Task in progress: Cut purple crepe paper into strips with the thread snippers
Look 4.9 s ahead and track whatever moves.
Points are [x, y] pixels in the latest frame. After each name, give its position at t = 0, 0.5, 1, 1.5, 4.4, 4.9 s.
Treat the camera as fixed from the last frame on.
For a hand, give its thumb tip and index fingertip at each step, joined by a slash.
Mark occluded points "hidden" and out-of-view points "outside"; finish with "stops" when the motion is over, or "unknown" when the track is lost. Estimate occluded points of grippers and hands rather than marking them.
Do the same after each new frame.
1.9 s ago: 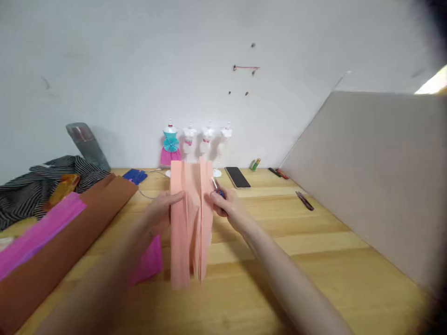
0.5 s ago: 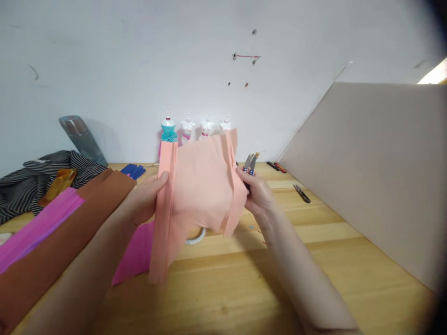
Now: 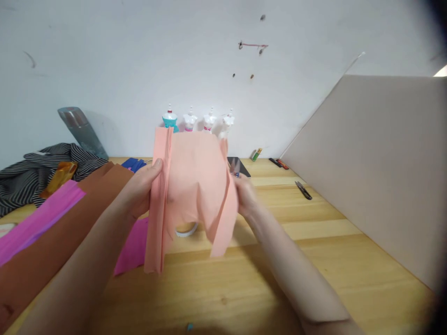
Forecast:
peach crepe paper: [193, 189] [158, 185] [104, 154] hidden hidden hidden
blue-handled thread snippers: [236, 169] [212, 192] [195, 207] [206, 196] [177, 286] [194, 265]
small magenta crepe paper piece: [133, 248] [133, 248] [133, 248] [133, 248] [138, 281] [69, 312]
white tape roll: [186, 228] [186, 228] [184, 222] [200, 218] stops
left hand: [165, 161]/[178, 165] [135, 148]/[145, 150] [68, 130]/[77, 127] unknown
right hand: [220, 174]/[220, 178] [191, 213]/[193, 214] [196, 213]/[194, 214] [201, 199]/[201, 203] [177, 284]/[143, 294] [176, 278]/[154, 296]

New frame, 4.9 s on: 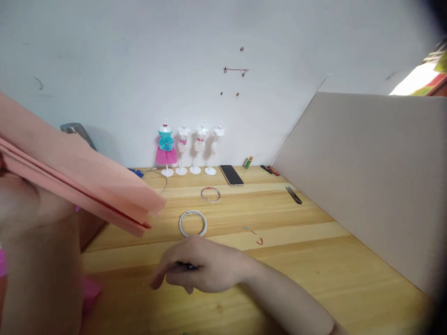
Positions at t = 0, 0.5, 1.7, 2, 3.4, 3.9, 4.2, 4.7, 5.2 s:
peach crepe paper: hidden [142, 186] [138, 193] [136, 192] [94, 216] [107, 263] [116, 286] [125, 296] [132, 310]
blue-handled thread snippers: [187, 267] [198, 215] [187, 221] [187, 221] [184, 224] [189, 224] [180, 224] [183, 231] [182, 242]
right hand: [170, 280]/[149, 298] [185, 198]/[172, 199] [172, 222]/[167, 218] [172, 223]/[168, 218] [169, 213]/[162, 213] [174, 207]/[170, 221] [162, 241]/[164, 234] [170, 246]/[178, 245] [169, 255]/[179, 255]

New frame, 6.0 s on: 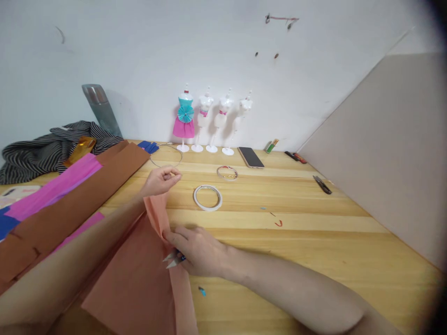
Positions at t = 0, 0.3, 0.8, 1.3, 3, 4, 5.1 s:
peach crepe paper: [143, 277] [142, 272] [147, 270] [150, 272] [153, 275] [150, 275] [163, 271]
blue-handled thread snippers: [175, 259] [173, 261] [189, 235] [190, 233] [206, 202] [188, 228] [207, 199]
left hand: [183, 177]/[180, 181] [197, 202]/[202, 202] [182, 177]/[182, 176] [183, 180]/[183, 183] [169, 168]/[175, 179] [177, 173]/[190, 184] [176, 171]/[177, 186]
right hand: [176, 254]/[164, 241] [176, 253]/[167, 246] [180, 235]/[180, 240] [180, 231]/[182, 239] [193, 207]/[200, 214] [178, 231]/[186, 231] [192, 206]/[197, 205]

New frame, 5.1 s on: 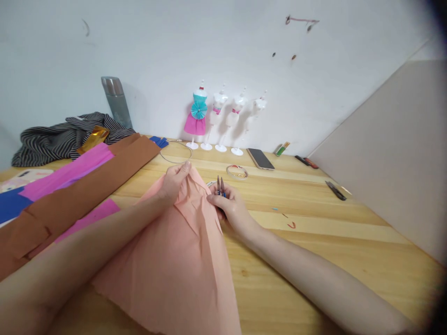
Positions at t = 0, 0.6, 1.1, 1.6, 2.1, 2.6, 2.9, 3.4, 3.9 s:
peach crepe paper: [175, 261] [173, 260] [170, 255] [165, 257] [163, 261] [157, 260] [158, 259] [162, 263] [161, 262]
blue-handled thread snippers: [221, 191] [217, 191] [215, 195] [216, 206] [209, 210] [206, 219] [203, 219] [202, 219] [202, 222]
brown crepe paper: [82, 195] [82, 195] [82, 195] [82, 195] [82, 195] [48, 208] [46, 212] [71, 219] [68, 218]
left hand: [191, 162]/[189, 177] [194, 167]/[188, 178] [186, 161]/[182, 172] [179, 156]/[177, 167] [187, 166]/[186, 176] [151, 155]/[146, 155] [139, 162]/[140, 161] [162, 175]/[164, 178] [154, 171]/[155, 175]
right hand: [206, 197]/[210, 197] [202, 194]/[208, 199] [199, 203]/[208, 203] [196, 212]/[201, 213] [190, 227]/[205, 227] [185, 238]/[202, 236] [183, 240]/[200, 237] [185, 239]/[202, 237] [186, 244]/[201, 241]

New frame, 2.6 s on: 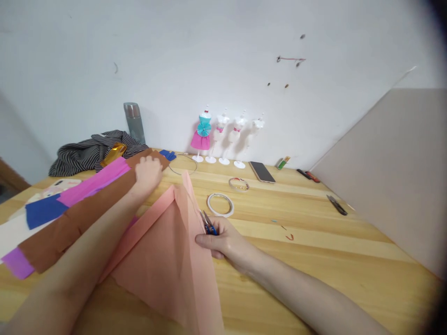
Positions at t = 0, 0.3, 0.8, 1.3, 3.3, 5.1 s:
peach crepe paper: [171, 256] [171, 255] [174, 259] [174, 258] [109, 183] [149, 194]
purple crepe paper: [19, 263] [19, 263] [19, 263] [19, 263] [19, 263] [95, 196]
brown crepe paper: [87, 210] [84, 214] [104, 221] [102, 219] [114, 236] [114, 236]
left hand: [163, 168]/[159, 168] [152, 173]/[153, 173] [172, 186]/[173, 189] [165, 182]/[166, 186] [134, 143]/[130, 143] [144, 173]/[141, 172]
right hand: [193, 240]/[207, 240] [192, 241]/[205, 241] [193, 241]/[207, 241] [194, 245]/[205, 244] [192, 232]/[193, 239] [192, 241]/[188, 248]

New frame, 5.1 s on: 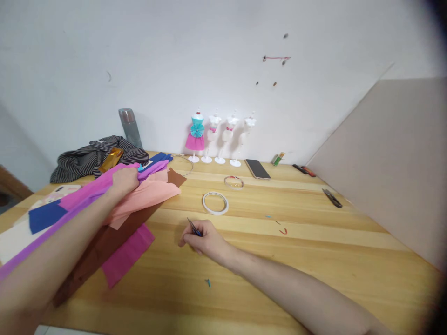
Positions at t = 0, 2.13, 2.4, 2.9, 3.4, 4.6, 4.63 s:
peach crepe paper: [145, 196] [127, 164] [119, 181] [111, 192] stops
blue-handled thread snippers: [195, 228] [209, 224] [209, 224] [210, 223] hidden [216, 214] [210, 219]
purple crepe paper: [87, 199] [175, 262] [176, 260] [175, 259] hidden [184, 213] [183, 214]
small magenta crepe paper piece: [128, 256] [128, 256] [128, 256] [126, 247] [123, 214] stops
brown crepe paper: [112, 237] [106, 210] [156, 172] [61, 236] stops
left hand: [140, 176]/[137, 176] [120, 177]/[124, 178] [122, 193]/[120, 195] [135, 222]/[137, 227] [189, 204]/[190, 221] [188, 152]/[192, 165] [186, 151]/[188, 164]
right hand: [184, 238]/[181, 245] [199, 226]/[201, 227] stops

